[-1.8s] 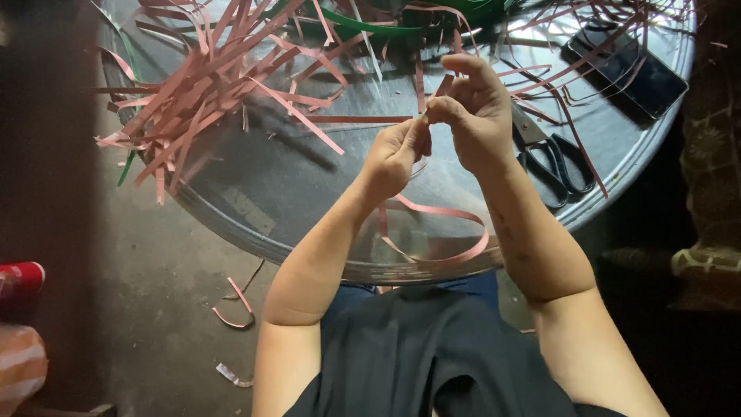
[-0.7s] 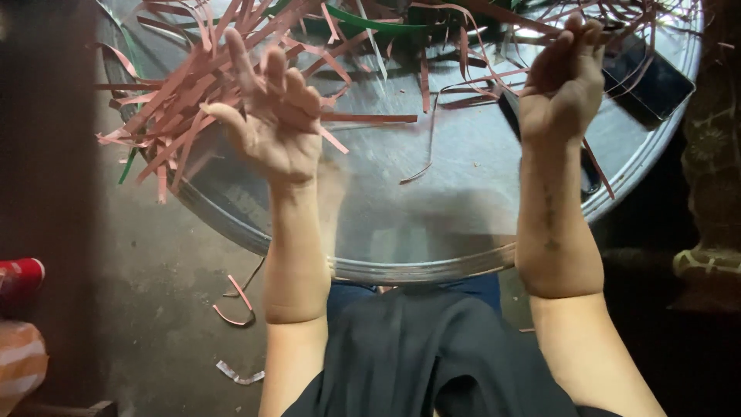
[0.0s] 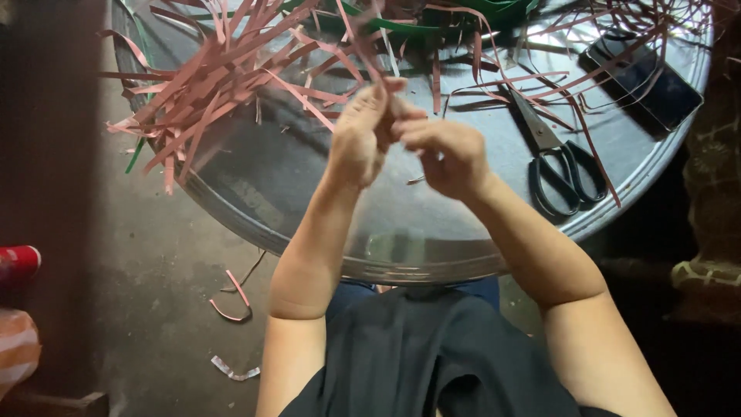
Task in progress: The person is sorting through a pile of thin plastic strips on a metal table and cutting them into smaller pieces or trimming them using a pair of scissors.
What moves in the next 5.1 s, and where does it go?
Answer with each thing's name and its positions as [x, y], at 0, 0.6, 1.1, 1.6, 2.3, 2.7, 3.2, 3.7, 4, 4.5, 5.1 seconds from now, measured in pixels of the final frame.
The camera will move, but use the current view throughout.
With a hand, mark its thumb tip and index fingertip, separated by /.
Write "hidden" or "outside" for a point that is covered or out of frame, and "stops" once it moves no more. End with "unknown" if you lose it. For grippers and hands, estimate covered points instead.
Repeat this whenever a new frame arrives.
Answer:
black-handled scissors: [548, 147] [548, 147] [548, 147] [548, 147] [548, 147] [548, 147] [548, 147] [547, 150] [539, 149] [523, 176] [493, 216]
long pink plastic strip: [382, 83] [357, 159] [352, 167] [360, 170] [360, 166] [356, 164] [362, 179] [371, 189] [369, 195] [365, 195] [373, 198]
left hand: [379, 89]/[405, 90] [307, 69]/[331, 78] [291, 72]/[324, 72] [321, 75]/[329, 62] [295, 75]/[335, 102] [291, 75]/[317, 77] [325, 68]/[340, 83] [396, 94]/[401, 121] [396, 96]/[404, 120] [400, 95]/[408, 116] [421, 119]/[427, 146]
right hand: [416, 137]/[404, 144] [433, 278]/[426, 273] [433, 309]/[435, 306] [436, 303]/[439, 305] [438, 306]/[440, 305] [438, 308]/[436, 305] [555, 203]/[559, 179] [562, 192]/[569, 149] [552, 184]/[571, 142] [521, 207]/[536, 194] [525, 223]/[486, 242]

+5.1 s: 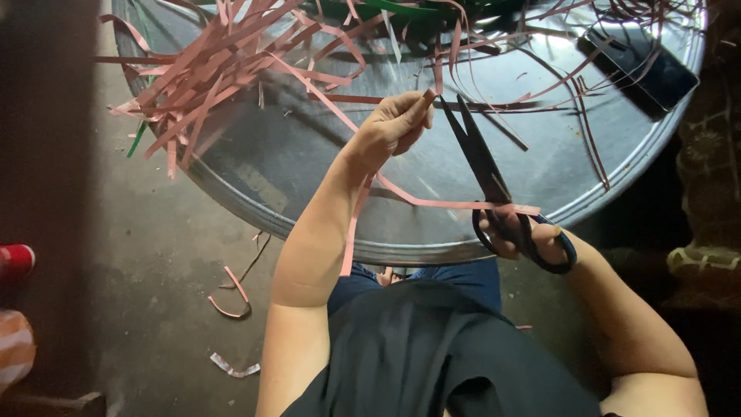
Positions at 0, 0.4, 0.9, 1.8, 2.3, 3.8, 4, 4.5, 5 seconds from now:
black-handled scissors: [496, 191] [497, 198] [491, 195] [557, 161] [580, 158] [552, 128] [549, 128] [551, 127] [543, 127]
long pink plastic strip: [377, 177] [383, 180] [395, 188] [338, 203] hidden hidden hidden hidden hidden
long pink plastic strip: hidden hidden hidden [451, 44] [451, 44] [451, 44] [451, 44] [458, 40] [468, 131]
left hand: [424, 97]/[430, 124] [435, 107]/[439, 133] [461, 139]/[459, 161] [424, 96]/[421, 105] unknown
right hand: [525, 204]/[487, 223] [562, 231]/[486, 239] [558, 233]/[473, 242] [568, 196]/[518, 196] [528, 166]/[523, 179] [552, 164]/[582, 139] [548, 161]/[576, 138] stops

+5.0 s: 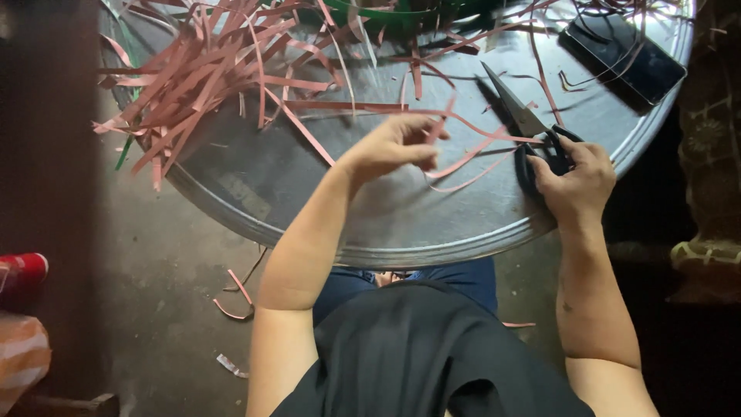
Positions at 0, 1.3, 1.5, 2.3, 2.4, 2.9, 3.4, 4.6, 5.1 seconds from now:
black-handled scissors: [529, 125] [550, 146] stops
long pink plastic strip: [446, 133] [414, 106] [424, 98] [450, 198] [447, 213] [387, 72] [361, 134] [341, 83] [338, 78]
left hand: [436, 151]/[447, 137] [406, 136]/[421, 111] [410, 133]/[433, 120] [396, 178]/[382, 162] [421, 199]/[391, 189] [367, 43]/[373, 21] [276, 54]/[278, 34] [106, 23]/[102, 28] [61, 84]/[66, 66]
right hand: [533, 156]/[560, 133] [435, 80]/[402, 75] [498, 33]/[484, 13] [597, 16]/outside [562, 15]/outside [394, 68]/[374, 56] [349, 143]/[347, 118] [534, 73]/[506, 83] [678, 39]/[680, 29]

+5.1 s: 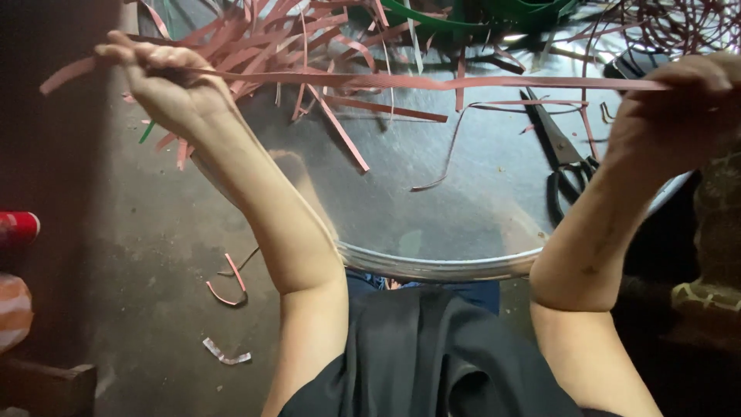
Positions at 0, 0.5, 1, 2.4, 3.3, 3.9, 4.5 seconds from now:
long pink plastic strip: [399, 82] [436, 221] [459, 210] [360, 121] [342, 95] [333, 103] [324, 104]
left hand: [108, 49]/[114, 32] [409, 40]/[421, 65] [441, 78]/[455, 80] [176, 23]/[163, 18] [146, 47]/[195, 60] [157, 59]/[164, 64] [148, 64]/[154, 83]
right hand: outside [516, 120]/[507, 108] [458, 125]/[447, 134] [461, 147]/[462, 162] [466, 117]/[479, 139] [471, 120]/[463, 125] [456, 117]/[449, 112]

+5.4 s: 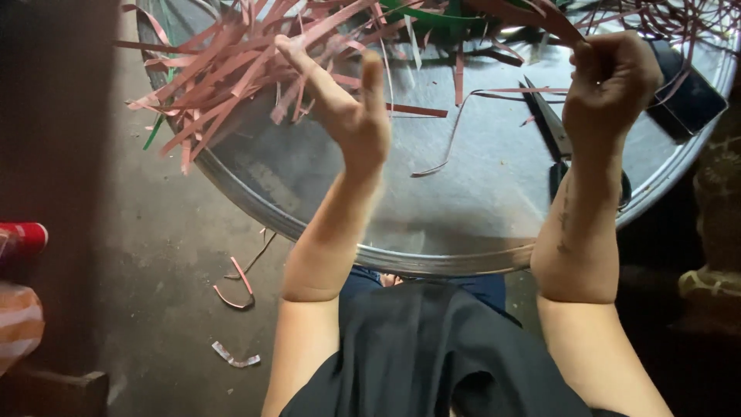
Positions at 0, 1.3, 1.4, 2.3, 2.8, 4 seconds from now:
black-handled scissors: [560, 145] [560, 145] [560, 145] [566, 196] [473, 222] [482, 216]
long pink plastic strip: [527, 14] [469, 125] [471, 124] [420, 107] [414, 119] [442, 139]
left hand: [364, 60]/[279, 46] [476, 129]/[488, 128] [470, 129]/[484, 125] [426, 101]/[436, 101] [423, 112]/[429, 125] [439, 152]/[446, 155]
right hand: [589, 46]/[586, 56] [502, 132]/[520, 87] [533, 130]/[550, 101] [532, 232]/[546, 208] [517, 274]/[460, 249] [533, 271]/[464, 230]

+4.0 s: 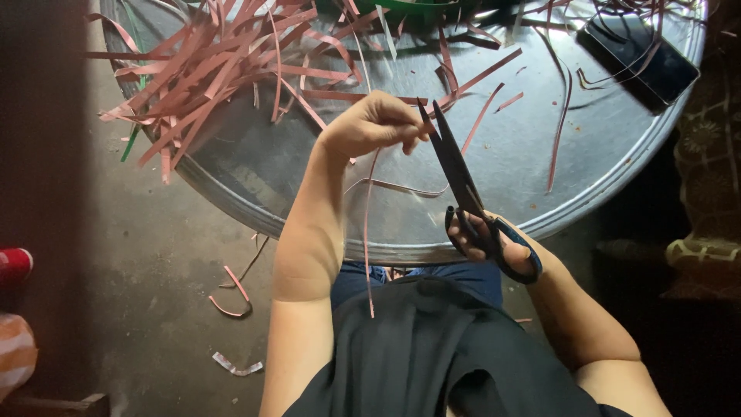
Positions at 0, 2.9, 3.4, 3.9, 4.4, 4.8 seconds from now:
black-handled scissors: [468, 195] [587, 153] [565, 136] [564, 142] [561, 141] [559, 139]
short pink plastic strip: [447, 64] [447, 64] [447, 64] [447, 64] [447, 64] [433, 56]
right hand: [524, 247]/[453, 214] [541, 180]/[538, 180] [519, 181]/[533, 164] [519, 186]/[535, 167] [522, 182]/[535, 168] [523, 179]/[534, 167]

